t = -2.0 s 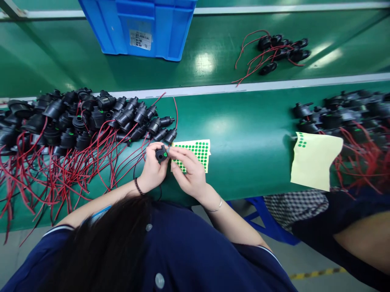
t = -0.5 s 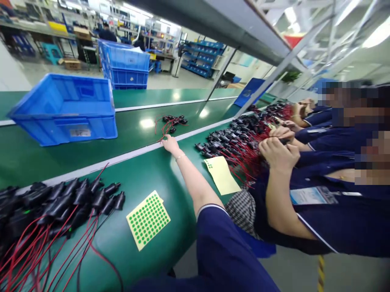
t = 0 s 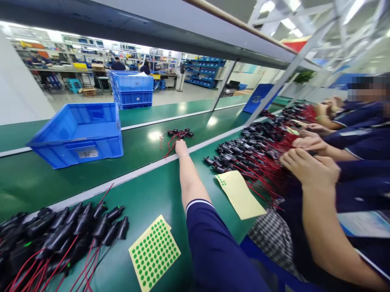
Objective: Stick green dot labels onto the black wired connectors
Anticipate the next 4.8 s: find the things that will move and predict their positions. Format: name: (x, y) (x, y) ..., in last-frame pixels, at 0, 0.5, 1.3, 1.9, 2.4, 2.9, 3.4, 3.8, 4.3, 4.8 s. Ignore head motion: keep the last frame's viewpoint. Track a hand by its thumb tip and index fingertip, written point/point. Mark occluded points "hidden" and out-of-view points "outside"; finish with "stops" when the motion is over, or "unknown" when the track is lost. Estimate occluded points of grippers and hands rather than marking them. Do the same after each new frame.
black connector with red and black wires: hidden (144, 167) (126, 254) (136, 248) (131, 242) (131, 243) (121, 240) (123, 245) (128, 245) (129, 245)
yellow sheet of green dot stickers: (155, 253) (155, 253) (156, 247) (154, 256) (151, 254) (151, 257) (151, 255) (146, 260) stops
right hand: (173, 145)/(176, 142) (148, 166)/(147, 165) (156, 239)/(147, 222) (151, 233)/(153, 231) (148, 234)/(145, 235) (148, 233)/(147, 234) (146, 217)/(149, 214) (131, 239)/(135, 235) (128, 246)/(136, 237) (131, 246)/(136, 239)

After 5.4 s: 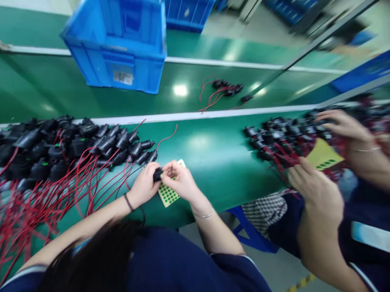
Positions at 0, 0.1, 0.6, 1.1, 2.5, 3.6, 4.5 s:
right hand: (161, 177)/(163, 172) (160, 177)/(161, 173) (158, 179)/(160, 174) (157, 178)/(161, 174) (161, 172)/(157, 173) (157, 177)/(153, 170) (165, 176)/(164, 178)

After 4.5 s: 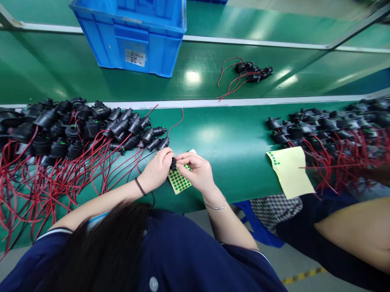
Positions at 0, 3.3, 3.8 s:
black connector with red and black wires: hidden (231, 83) (204, 97)
black connector with red and black wires: hidden (243, 84) (220, 101)
right hand: (177, 164)/(176, 165) (238, 111)/(240, 117) (220, 128)/(220, 128)

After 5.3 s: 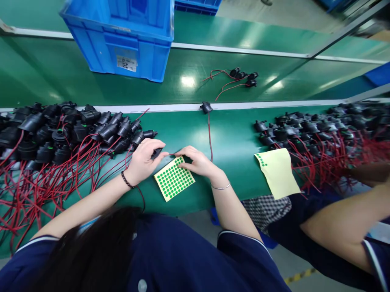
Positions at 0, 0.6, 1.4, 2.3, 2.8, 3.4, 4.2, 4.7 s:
black connector with red and black wires: (157, 152) (164, 163) (161, 157) (163, 160) (161, 160) (157, 161) (158, 163) (158, 165)
left hand: (166, 152)/(162, 146) (170, 170)/(168, 162) (165, 162)/(163, 157) (168, 165)/(166, 159) (169, 165)/(165, 156) (162, 165)/(161, 156) (161, 165)/(163, 159) (159, 166)/(163, 159)
right hand: (177, 165)/(174, 155) (175, 166)/(174, 159) (178, 165)/(172, 166) (173, 167)/(172, 167) (177, 160)/(178, 160) (163, 165)/(168, 160) (163, 168)/(171, 161) (160, 170)/(167, 162)

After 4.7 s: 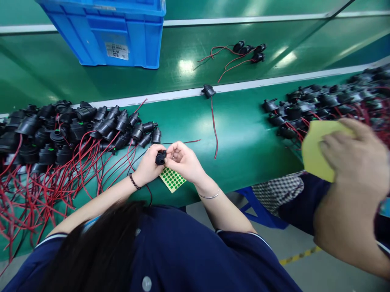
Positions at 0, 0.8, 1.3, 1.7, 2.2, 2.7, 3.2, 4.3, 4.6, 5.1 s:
black connector with red and black wires: (161, 157) (156, 153) (157, 155) (158, 157) (158, 156) (155, 155) (155, 152) (161, 156) stops
left hand: (162, 159)/(165, 152) (162, 154)/(158, 146) (163, 156)/(159, 147) (163, 158)/(161, 150) (163, 157)/(160, 149) (161, 155)/(156, 148) (162, 155)/(156, 145) (164, 159)/(165, 149) stops
right hand: (163, 162)/(169, 154) (166, 156)/(164, 156) (167, 157)/(163, 157) (167, 157)/(165, 159) (166, 158)/(162, 157) (164, 159)/(157, 157) (166, 159)/(158, 153) (166, 156)/(167, 159) stops

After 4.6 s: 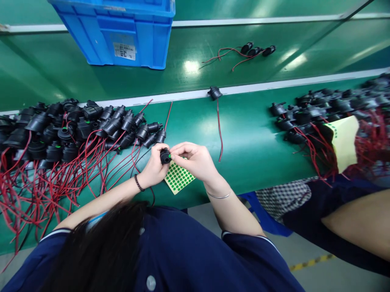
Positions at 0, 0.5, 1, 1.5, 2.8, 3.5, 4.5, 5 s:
black connector with red and black wires: (165, 156) (165, 156) (166, 157) (166, 160) (158, 151) (163, 156) (157, 154) (155, 153)
left hand: (170, 159)/(169, 148) (168, 159)/(169, 149) (167, 159)/(169, 150) (168, 159)/(170, 153) (157, 154)/(160, 143) (158, 159)/(167, 147) (162, 158)/(161, 147) (167, 159)/(158, 146)
right hand: (171, 157)/(170, 158) (171, 156)/(171, 158) (172, 157)/(171, 157) (171, 161)/(169, 157) (164, 150)/(164, 148) (167, 156)/(171, 156) (165, 156)/(164, 157) (166, 155)/(157, 153)

